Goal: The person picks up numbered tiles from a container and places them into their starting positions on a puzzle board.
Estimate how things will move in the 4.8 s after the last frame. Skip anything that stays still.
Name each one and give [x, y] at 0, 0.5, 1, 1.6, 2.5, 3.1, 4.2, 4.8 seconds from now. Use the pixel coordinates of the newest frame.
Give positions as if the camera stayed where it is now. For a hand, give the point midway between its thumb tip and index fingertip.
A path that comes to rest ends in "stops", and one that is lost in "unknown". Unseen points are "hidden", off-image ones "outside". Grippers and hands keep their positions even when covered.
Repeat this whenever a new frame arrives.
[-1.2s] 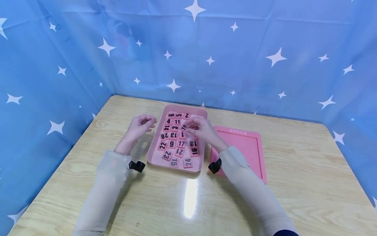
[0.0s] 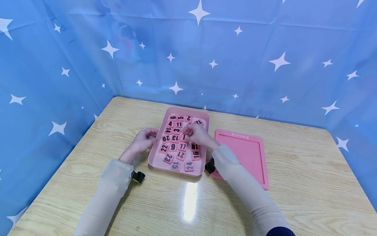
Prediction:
pink number 1 tile: [184, 138] [184, 137] [190, 130] [221, 134] [226, 141] [226, 141] [223, 138] [224, 138]
right hand: [188, 137] [188, 139] [194, 132] [226, 135] [232, 142] [231, 145] [231, 143] [207, 116]

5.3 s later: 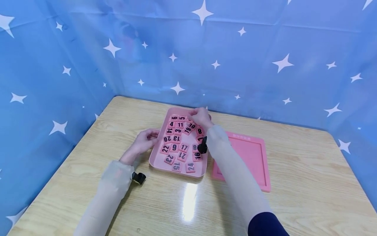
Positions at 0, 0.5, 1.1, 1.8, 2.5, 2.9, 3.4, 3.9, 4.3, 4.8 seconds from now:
pink number 2 tile: [190, 118] [190, 119] [190, 119] [189, 121] [191, 118] [211, 120] [232, 136] [238, 145] stops
right hand: [193, 114] [194, 119] [194, 122] [195, 123] [194, 121] [215, 122] [237, 139] [243, 148] stops

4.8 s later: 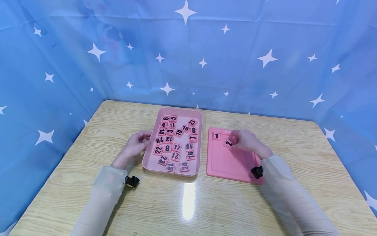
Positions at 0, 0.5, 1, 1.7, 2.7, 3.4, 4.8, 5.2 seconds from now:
pink number 2 tile: [229, 144] [226, 141] [224, 137] stops
pink number 3 tile: [170, 131] [170, 131] [170, 131] [170, 131] [170, 131] [169, 131] [178, 123] [203, 125]
right hand: [234, 144] [234, 145] [233, 142] [210, 117] [177, 122] [174, 130] [186, 125] [210, 127]

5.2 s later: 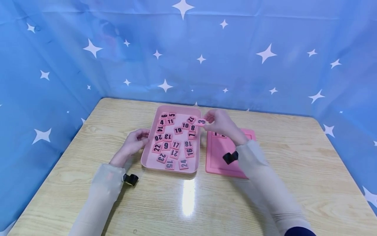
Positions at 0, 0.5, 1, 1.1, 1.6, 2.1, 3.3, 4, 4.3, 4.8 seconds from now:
pink number 3 tile: [201, 122] [231, 136] [235, 140] [235, 139] [231, 135] stops
right hand: [209, 124] [238, 139] [243, 144] [242, 144] [240, 141] [237, 137] [167, 117] [168, 122] stops

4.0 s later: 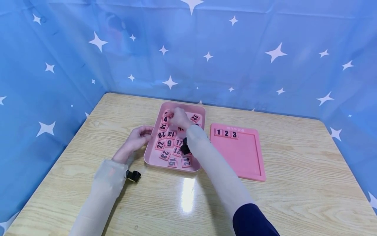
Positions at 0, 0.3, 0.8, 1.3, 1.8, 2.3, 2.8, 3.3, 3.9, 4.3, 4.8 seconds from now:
pink number 4 tile: [166, 119] [166, 120] [166, 120] [174, 111] [220, 113] [243, 133] stops
right hand: [172, 120] [172, 121] [172, 122] [181, 112] [227, 116] [250, 135] [251, 138] [251, 137] [251, 138] [240, 123] [197, 107]

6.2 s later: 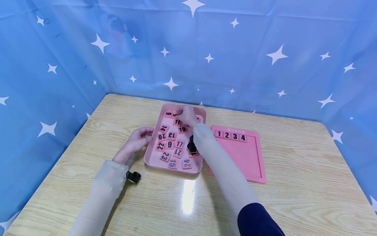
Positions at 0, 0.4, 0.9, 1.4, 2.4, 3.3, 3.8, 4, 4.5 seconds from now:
pink number 5 tile: [176, 115] [176, 116] [175, 117] [176, 117] [221, 117] [256, 140] [253, 139] stops
right hand: [180, 116] [180, 117] [180, 118] [179, 119] [226, 119] [261, 142] [261, 144] [262, 143] [259, 136]

